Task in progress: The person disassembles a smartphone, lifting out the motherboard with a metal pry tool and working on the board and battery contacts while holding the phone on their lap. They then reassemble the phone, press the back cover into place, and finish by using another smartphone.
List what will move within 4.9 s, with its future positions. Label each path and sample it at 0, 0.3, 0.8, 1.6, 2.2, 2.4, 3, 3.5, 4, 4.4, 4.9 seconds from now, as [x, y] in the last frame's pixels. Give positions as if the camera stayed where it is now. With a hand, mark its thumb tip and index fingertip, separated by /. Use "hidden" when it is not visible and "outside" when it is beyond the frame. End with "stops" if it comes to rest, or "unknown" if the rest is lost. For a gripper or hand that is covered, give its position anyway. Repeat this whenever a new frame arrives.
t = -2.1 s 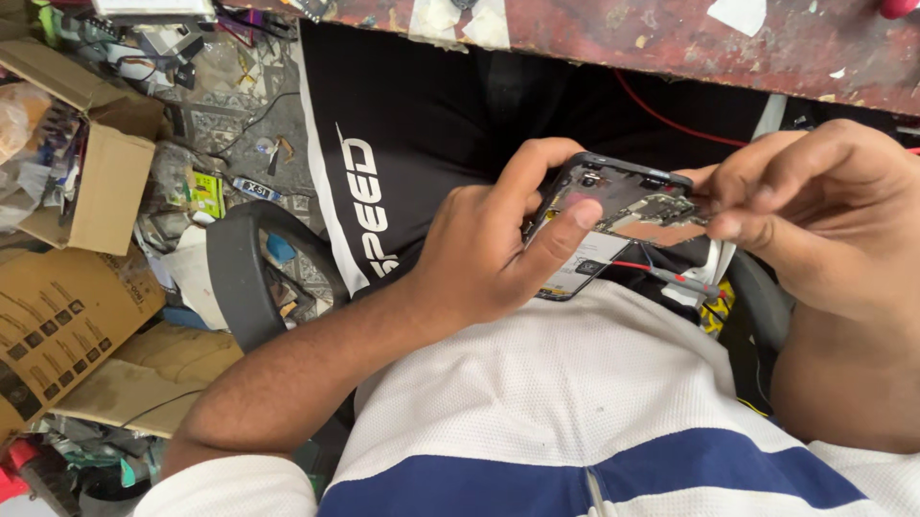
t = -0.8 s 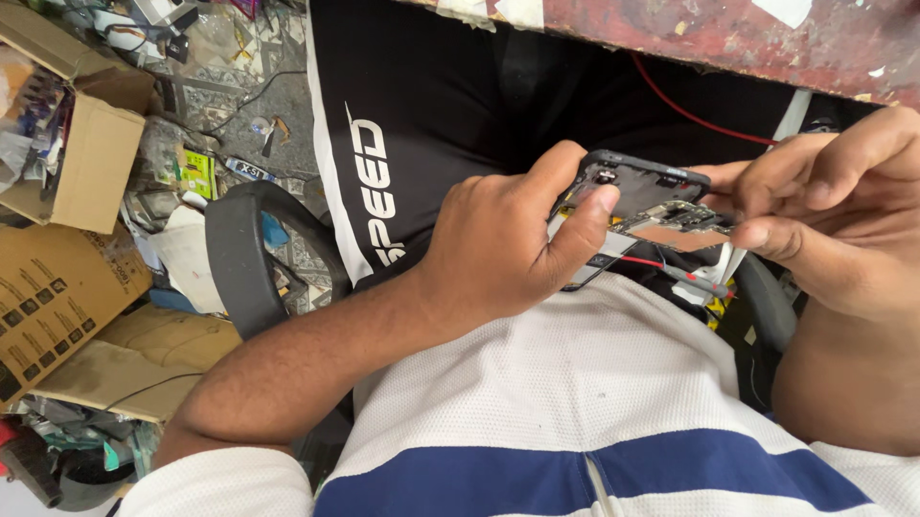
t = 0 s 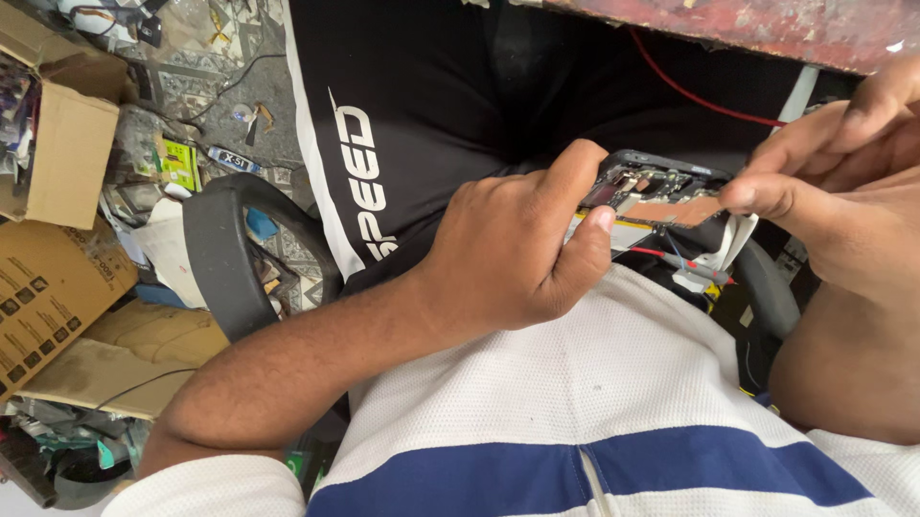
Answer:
opened black smartphone: [630, 215] [626, 215] [627, 215] [617, 212] [615, 204] [614, 201] [619, 193] [615, 194] [616, 190] stops
motherboard with copper shield: [664, 204] [657, 197] [652, 194] [646, 183] [647, 170] [649, 162] [662, 147] [656, 144] [658, 139] stops
left hand: [599, 210]/[593, 182] [600, 215]/[591, 180] [600, 207]/[595, 177] [572, 190]/[594, 179] [578, 173]/[594, 169] [584, 168]/[596, 170] [605, 161]/[605, 164] stops
right hand: [745, 171]/[833, 120] [739, 178]/[828, 135] [729, 176]/[815, 178] [717, 168]/[813, 174] [685, 178]/[730, 146] [667, 185]/[711, 133] [669, 167]/[717, 119] [657, 168]/[711, 114] [670, 176]/[708, 120] [668, 173]/[716, 122] [681, 178]/[718, 131]

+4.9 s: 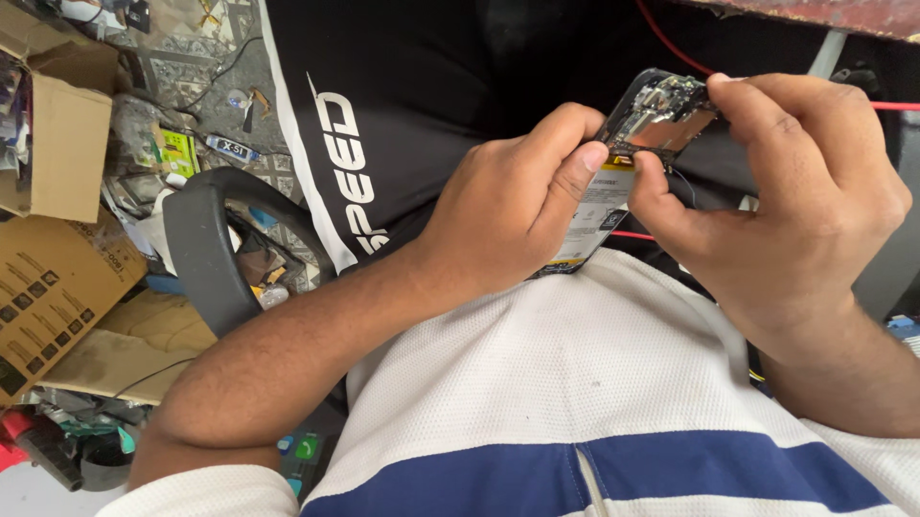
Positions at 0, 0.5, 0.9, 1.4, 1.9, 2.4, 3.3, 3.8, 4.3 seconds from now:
opened black smartphone: [617, 175] [614, 177] [621, 176] [619, 177] [629, 181] [627, 180] [632, 186] [624, 195] [602, 181]
motherboard with copper shield: [666, 119] [666, 119] [671, 120] [664, 126] [670, 139] [666, 139] [670, 157] [666, 161] [639, 146]
left hand: [599, 147]/[604, 148] [601, 153]/[601, 150] [602, 150]/[603, 149] [599, 147]/[601, 149] [603, 160]/[606, 155] [599, 158]/[596, 160] [598, 147]/[611, 142] [591, 164]/[614, 128] [575, 170]/[610, 83]
right hand: [687, 164]/[727, 111] [675, 168]/[724, 116] [669, 152]/[729, 96] [726, 128]/[730, 113] [748, 127]/[740, 126] [735, 136]/[749, 100] [781, 166]/[821, 117] outside unknown

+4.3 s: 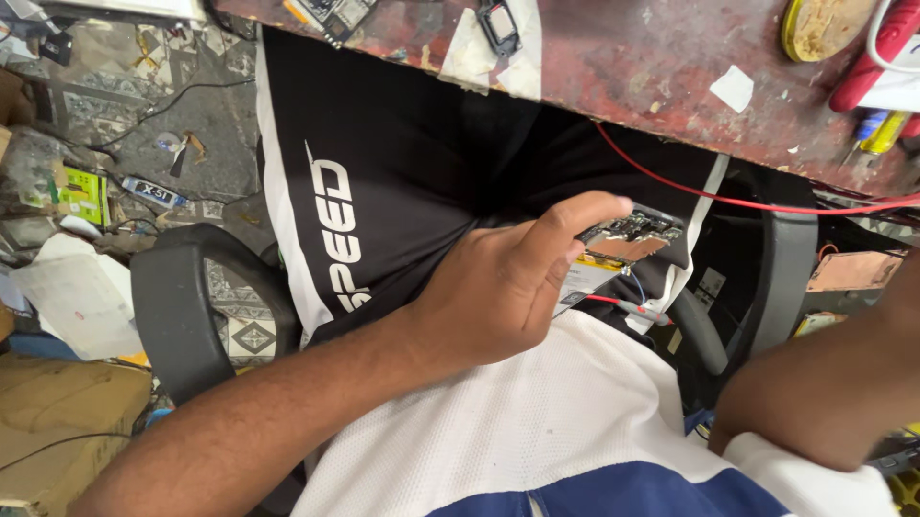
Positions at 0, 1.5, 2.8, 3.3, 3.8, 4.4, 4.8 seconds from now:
opened black smartphone: [601, 261] [592, 271] [598, 260] [604, 259] [584, 250] [581, 245] [577, 245]
motherboard with copper shield: [630, 237] [644, 245] [618, 244] [626, 239] [603, 224] [599, 216] [595, 215]
metal tweezers: hidden [746, 206] [736, 181] [744, 179] [781, 195] [711, 166] [700, 163]
left hand: [574, 250]/[611, 191] [574, 256]/[631, 209] [572, 255]/[618, 214] [571, 255]/[613, 190] [548, 231]/[575, 169] [542, 218]/[560, 165] [552, 211]/[567, 193]

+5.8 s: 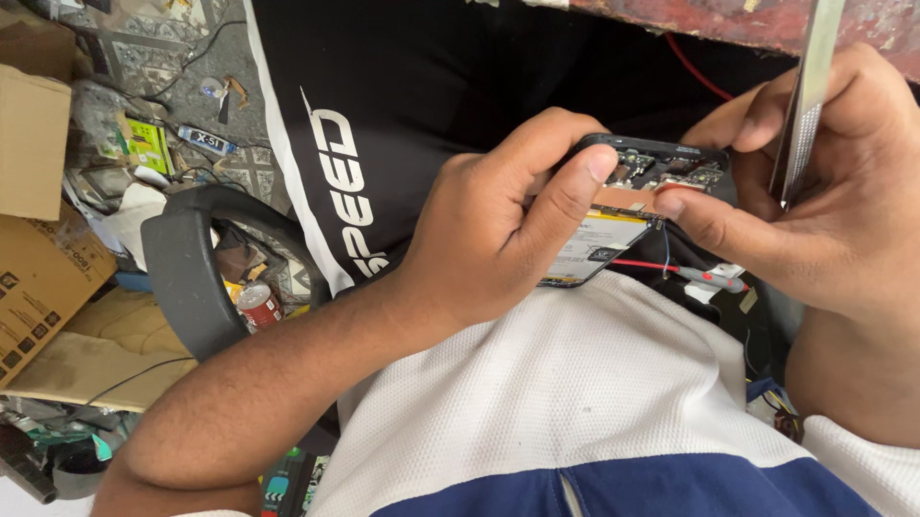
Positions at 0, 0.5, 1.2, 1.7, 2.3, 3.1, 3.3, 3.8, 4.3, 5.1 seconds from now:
opened black smartphone: [614, 215] [625, 212] [632, 218] [628, 221] [626, 210] [616, 198] [613, 196] [615, 198] [623, 210] [625, 204]
motherboard with copper shield: [650, 181] [650, 177] [659, 185] [654, 188] [649, 173] [641, 162] [637, 157] [638, 162] [636, 175] [640, 174]
metal tweezers: [809, 98] [829, 90] [824, 98] [827, 110] [883, 165] [900, 137] [883, 132] [766, 184] [861, 144] [866, 127]
left hand: [602, 160]/[605, 168] [578, 194]/[623, 132] [586, 215]/[631, 142] [578, 215]/[625, 164] [594, 182]/[624, 140] [587, 200]/[612, 114] [587, 202]/[609, 111] [601, 207]/[623, 97] [603, 218]/[637, 109] [601, 210]/[636, 113]
right hand: [678, 192]/[770, 130] [690, 177]/[781, 117] [692, 186]/[787, 118] [684, 197]/[780, 130] [750, 165]/[841, 124] [750, 161]/[835, 137] [730, 174]/[812, 143] [669, 180]/[745, 161] [715, 174]/[795, 149] [723, 170]/[807, 113]

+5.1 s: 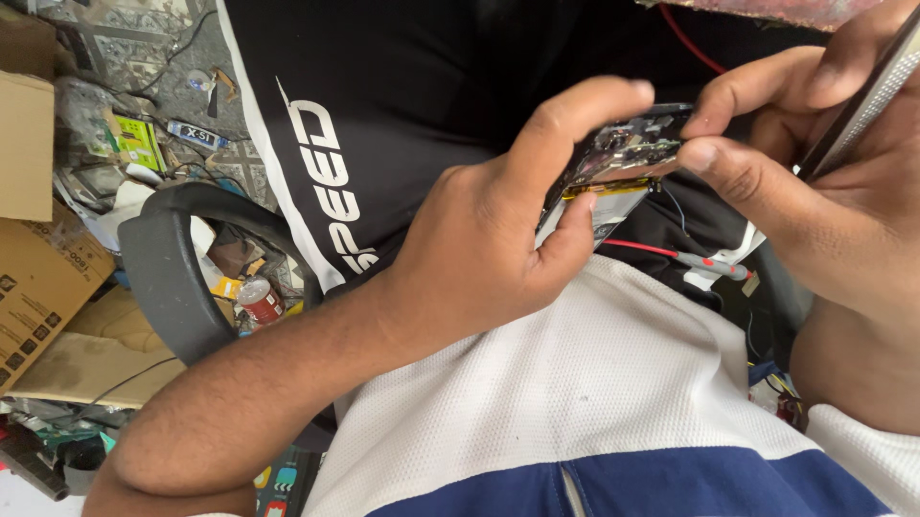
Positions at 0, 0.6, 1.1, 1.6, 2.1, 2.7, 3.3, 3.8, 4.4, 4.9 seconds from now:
opened black smartphone: [611, 191] [610, 184] [616, 192] [619, 199] [621, 202] [620, 203] [622, 202] [626, 204] [626, 207] [623, 194]
metal tweezers: [867, 101] [891, 72] [887, 72] [874, 82] [892, 81] [890, 85] [888, 92] [884, 98] [878, 100] [871, 98]
left hand: [587, 198]/[619, 93] [586, 193]/[603, 123] [577, 203]/[621, 86] [580, 210]/[612, 97] [587, 205]/[610, 88] [587, 206]/[606, 99] [589, 202]/[605, 100] [590, 204]/[617, 95] [601, 217]/[635, 113] [602, 203]/[638, 99]
right hand: [717, 151]/[804, 88] [733, 137]/[781, 101] [746, 123]/[810, 72] [744, 130]/[809, 85] [749, 125]/[816, 87] [746, 120]/[809, 101] [745, 125]/[815, 105] [747, 128]/[819, 117] [740, 133]/[821, 124] [732, 124]/[771, 121]

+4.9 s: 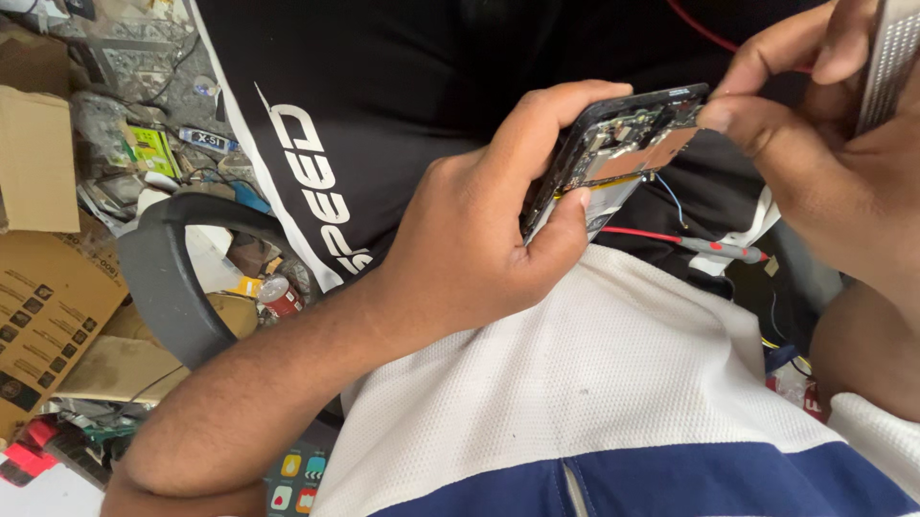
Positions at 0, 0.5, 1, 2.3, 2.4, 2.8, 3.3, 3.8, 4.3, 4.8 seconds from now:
opened black smartphone: [602, 184] [599, 188] [604, 192] [608, 202] [610, 199] [609, 197] [611, 196] [608, 199] [616, 213] [591, 178]
motherboard with copper shield: [632, 145] [637, 147] [644, 149] [634, 168] [635, 165] [632, 164] [638, 160] [631, 159] [642, 168] [604, 132]
metal tweezers: [888, 57] [891, 82] [900, 100] [901, 59] [901, 54] [879, 50] [872, 50] [860, 58] [849, 92] [853, 61]
left hand: [582, 195]/[611, 79] [572, 201]/[596, 100] [574, 206]/[606, 92] [576, 214]/[618, 122] [574, 212]/[616, 126] [570, 207]/[617, 127] [585, 183]/[615, 128] [581, 167]/[598, 127] [579, 177]/[594, 145] [579, 189]/[564, 100]
right hand: [732, 97]/[774, 92] [742, 98]/[769, 105] [751, 104]/[817, 67] [704, 136]/[792, 78] [709, 138]/[798, 70] [707, 130]/[798, 61] [708, 114]/[802, 42] [714, 119]/[801, 65] [711, 151]/[795, 98] [706, 121]/[783, 79]

